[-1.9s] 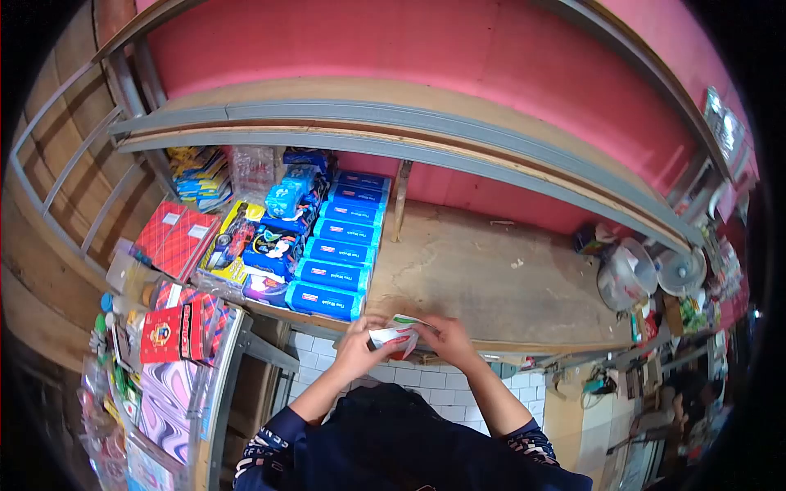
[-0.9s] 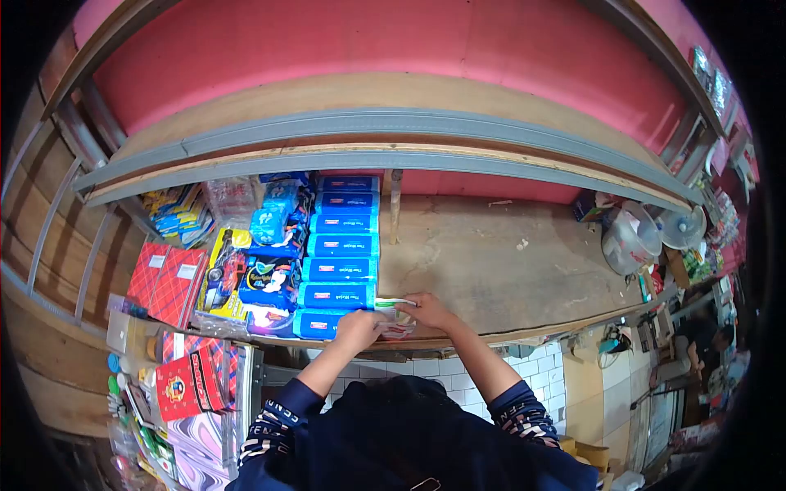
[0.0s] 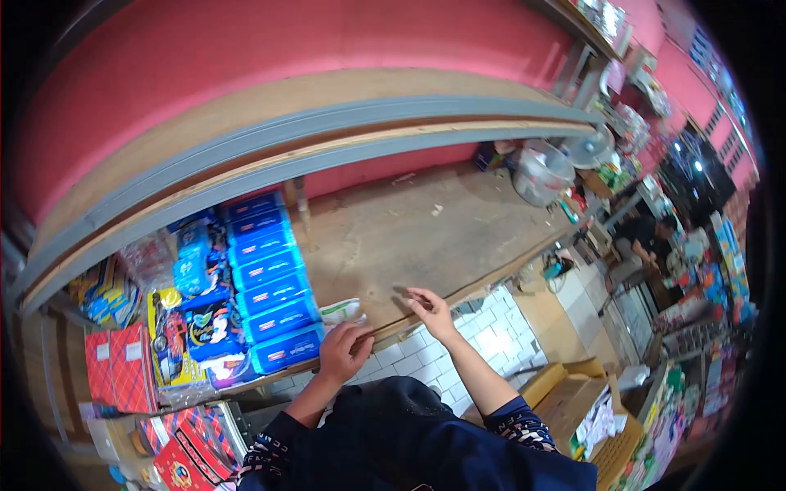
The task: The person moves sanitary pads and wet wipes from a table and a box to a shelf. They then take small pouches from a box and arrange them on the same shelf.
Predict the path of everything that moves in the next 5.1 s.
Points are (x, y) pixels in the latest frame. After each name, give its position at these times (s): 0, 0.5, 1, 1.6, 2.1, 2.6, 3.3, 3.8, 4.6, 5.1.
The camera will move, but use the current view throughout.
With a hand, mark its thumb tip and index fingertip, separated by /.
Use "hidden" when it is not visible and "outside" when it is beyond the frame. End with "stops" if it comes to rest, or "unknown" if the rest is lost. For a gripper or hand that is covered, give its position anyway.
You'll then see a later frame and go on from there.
pink Yumeda pouch: hidden hidden (609, 429) (595, 431) (627, 425) (606, 407) (606, 403) (603, 405) (607, 407) (577, 390)
pink Yumeda pouch: hidden hidden (576, 429) (576, 429) (576, 429) (577, 427) (575, 429) (575, 432) (610, 415) (599, 370)
left hand: (371, 339)/(368, 330) (518, 385)/(522, 383) (583, 419)/(587, 418) (594, 418)/(597, 417) (604, 431)/(624, 418) (598, 416)/(595, 407) (600, 403)/(594, 404) (599, 403)/(593, 405) (602, 405)/(599, 406) (573, 388)/(571, 378)
right hand: (408, 302)/(408, 289) (547, 385)/(545, 380) (600, 432)/(602, 432) (584, 436)/(587, 442) (621, 428)/(619, 423) (588, 430)/(594, 423) (580, 440)/(587, 429) (580, 442)/(582, 438) (635, 410)/(633, 409) (631, 358)/(622, 353)

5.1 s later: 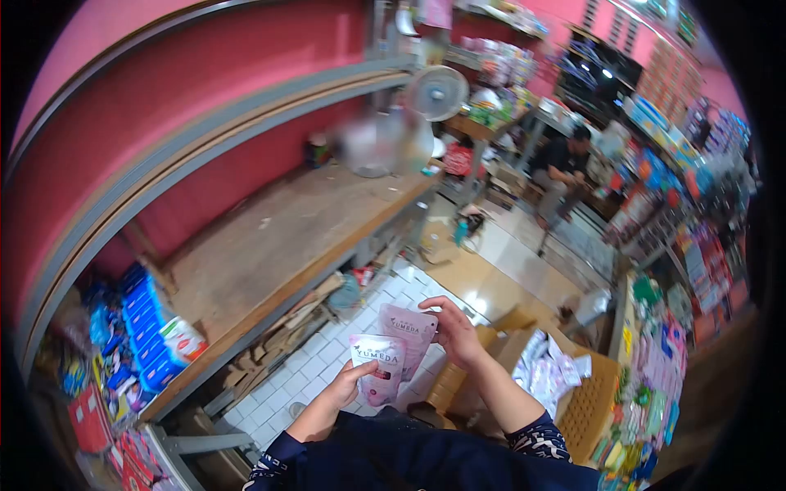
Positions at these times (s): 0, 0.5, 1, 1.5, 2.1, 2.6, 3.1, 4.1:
pink Yumeda pouch: (377, 367) (159, 348) (111, 368) (118, 359) (101, 304) (133, 281) (147, 303) (154, 297)
pink Yumeda pouch: (409, 336) (207, 327) (174, 309) (178, 323) stops
left hand: (375, 365)/(385, 352) (199, 350)/(216, 345) (126, 380)/(133, 376) (134, 372)/(142, 370) (135, 321)/(132, 309) (159, 322)/(157, 315) (161, 323)/(162, 322) (219, 314)/(221, 310)
right hand: (438, 311)/(423, 307) (196, 321)/(194, 310) (173, 302)/(174, 300) (176, 320)/(175, 321) (143, 309)/(138, 303) (167, 285)/(166, 285) (175, 310)/(175, 308) (283, 290)/(287, 285)

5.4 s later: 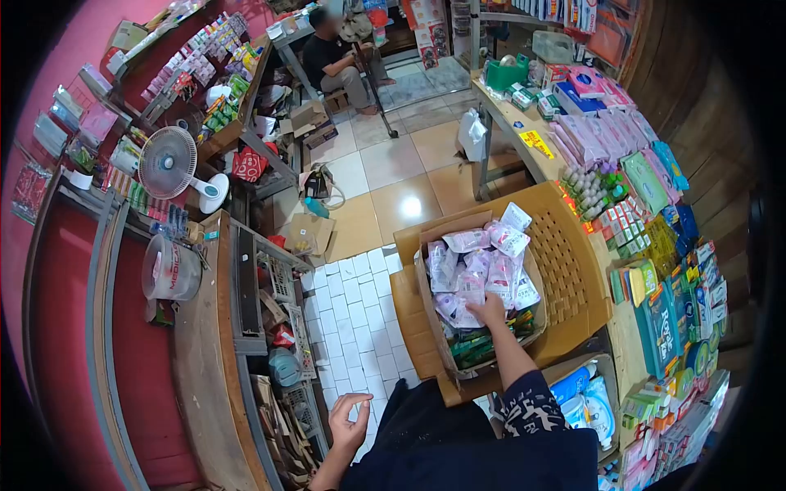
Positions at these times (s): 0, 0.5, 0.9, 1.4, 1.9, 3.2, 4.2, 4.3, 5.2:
pink Yumeda pouch: (470, 298) (426, 373) (401, 392) (383, 398) (391, 405) outside outside outside outside
pink Yumeda pouch: (501, 277) (501, 277) (501, 284) (499, 282) (473, 330) outside outside stops
left hand: (367, 401)/(368, 398) (421, 399)/(438, 377) (390, 390)/(394, 391) (367, 394)/(376, 397) (374, 396)/(386, 395) outside outside outside outside
right hand: (465, 306)/(482, 295) (430, 365)/(419, 368) (498, 291)/(514, 278) (500, 295)/(512, 282) (479, 338)/(470, 321) outside outside outside outside

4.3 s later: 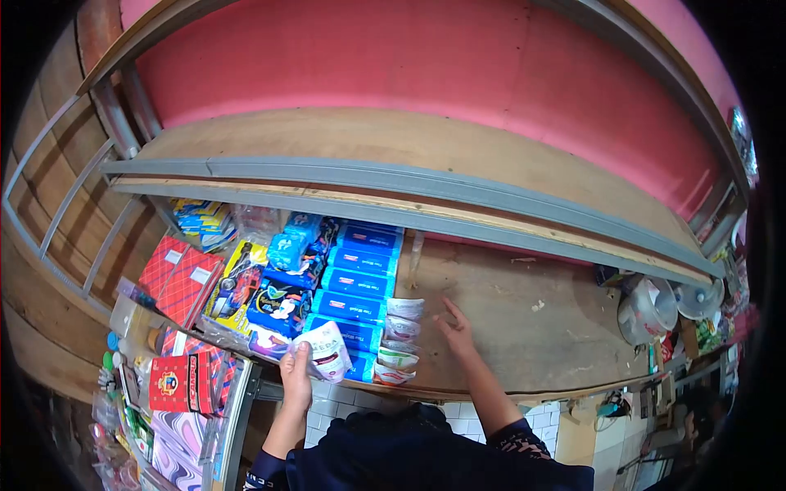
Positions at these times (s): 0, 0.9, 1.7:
pink Yumeda pouch: (323, 352) (403, 396) (373, 395)
left hand: (305, 343)/(316, 340) (395, 387)/(403, 383) (360, 390)/(371, 387)
right hand: (433, 320)/(440, 300) (406, 305)/(409, 299) (412, 308)/(391, 297)

